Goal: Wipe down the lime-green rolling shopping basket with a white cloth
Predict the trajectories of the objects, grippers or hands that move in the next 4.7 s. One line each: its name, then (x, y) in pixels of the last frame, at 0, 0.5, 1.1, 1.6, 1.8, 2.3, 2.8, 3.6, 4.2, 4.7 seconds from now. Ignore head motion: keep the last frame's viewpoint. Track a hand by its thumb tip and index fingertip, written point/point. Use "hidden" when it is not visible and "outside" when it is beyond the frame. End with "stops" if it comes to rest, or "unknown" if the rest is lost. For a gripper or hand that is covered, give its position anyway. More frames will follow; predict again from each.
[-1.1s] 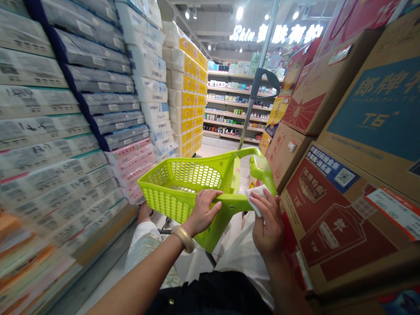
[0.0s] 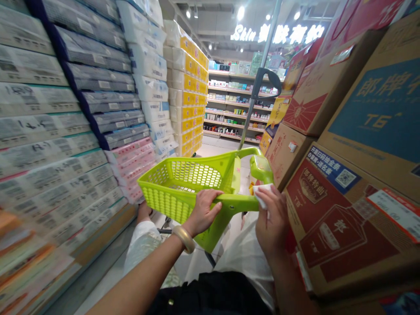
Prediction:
lime-green rolling shopping basket: (205, 186) (205, 186) (205, 186) (205, 186) (205, 186) (203, 185) (196, 184) (192, 186) stops
white cloth: (262, 194) (256, 198) (279, 191) (280, 193) (261, 201) (260, 195) (241, 189) (223, 193) (235, 189) (220, 199)
left hand: (221, 203)/(224, 197) (220, 203)/(224, 197) (220, 204)/(224, 197) (219, 204)/(223, 197) (219, 203)/(223, 196) (214, 196)/(218, 195) (190, 185)/(192, 191) (189, 187)/(190, 195) (187, 188)/(189, 196) (176, 189)/(177, 196)
right hand: (263, 205)/(253, 196) (263, 208)/(252, 200) (277, 197)/(273, 190) (278, 201)/(274, 193) (263, 211)/(257, 203) (261, 204)/(255, 198) (241, 201)/(232, 194) (226, 198)/(215, 196) (237, 199)/(228, 197) (227, 207)/(217, 204)

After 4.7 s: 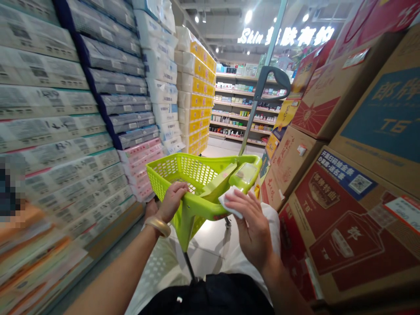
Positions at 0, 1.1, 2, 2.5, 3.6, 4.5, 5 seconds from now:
lime-green rolling shopping basket: (199, 186) (190, 180) (201, 185) (203, 187) stops
white cloth: (230, 199) (225, 181) (214, 178) (205, 176) (236, 187) (202, 192) (210, 183)
left hand: (186, 189)/(187, 195) (221, 198)/(216, 194) (200, 206)/(196, 199) (192, 209)/(192, 202) (191, 209)/(190, 205) (203, 208)/(192, 203) (203, 209)/(190, 205)
right hand: (237, 208)/(227, 204) (230, 188)/(220, 184) (218, 179)/(209, 179) (210, 173)/(207, 179) (238, 199)/(229, 187) (213, 198)/(197, 192) (215, 188)/(203, 185)

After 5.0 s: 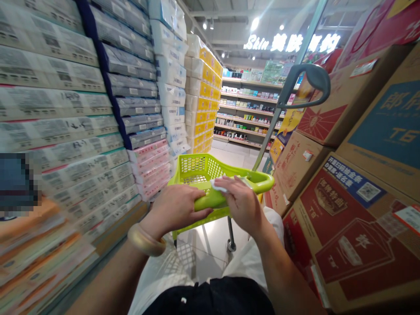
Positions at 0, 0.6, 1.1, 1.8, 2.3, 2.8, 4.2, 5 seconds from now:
white cloth: (219, 185) (221, 185) (238, 190) (247, 190) (226, 198) (244, 195) (242, 204) (247, 203)
right hand: (224, 190)/(212, 186) (228, 189)/(215, 185) (246, 197)/(235, 188) (250, 198)/(242, 189) (235, 209)/(223, 200) (246, 207)/(238, 196) (244, 216)/(239, 205) (247, 214)/(241, 204)

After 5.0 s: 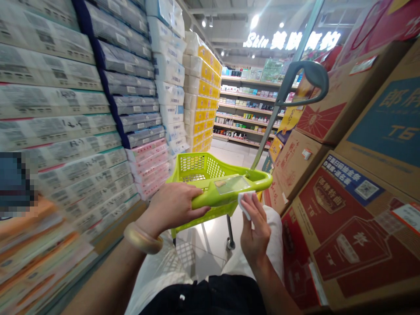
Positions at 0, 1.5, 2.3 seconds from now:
white cloth: (245, 201) (240, 176) (244, 179)
left hand: (209, 207)/(195, 205) (190, 194)/(185, 185) (223, 188)/(220, 168)
right hand: (245, 213)/(239, 202) (242, 177)/(233, 176) (246, 184)/(237, 178)

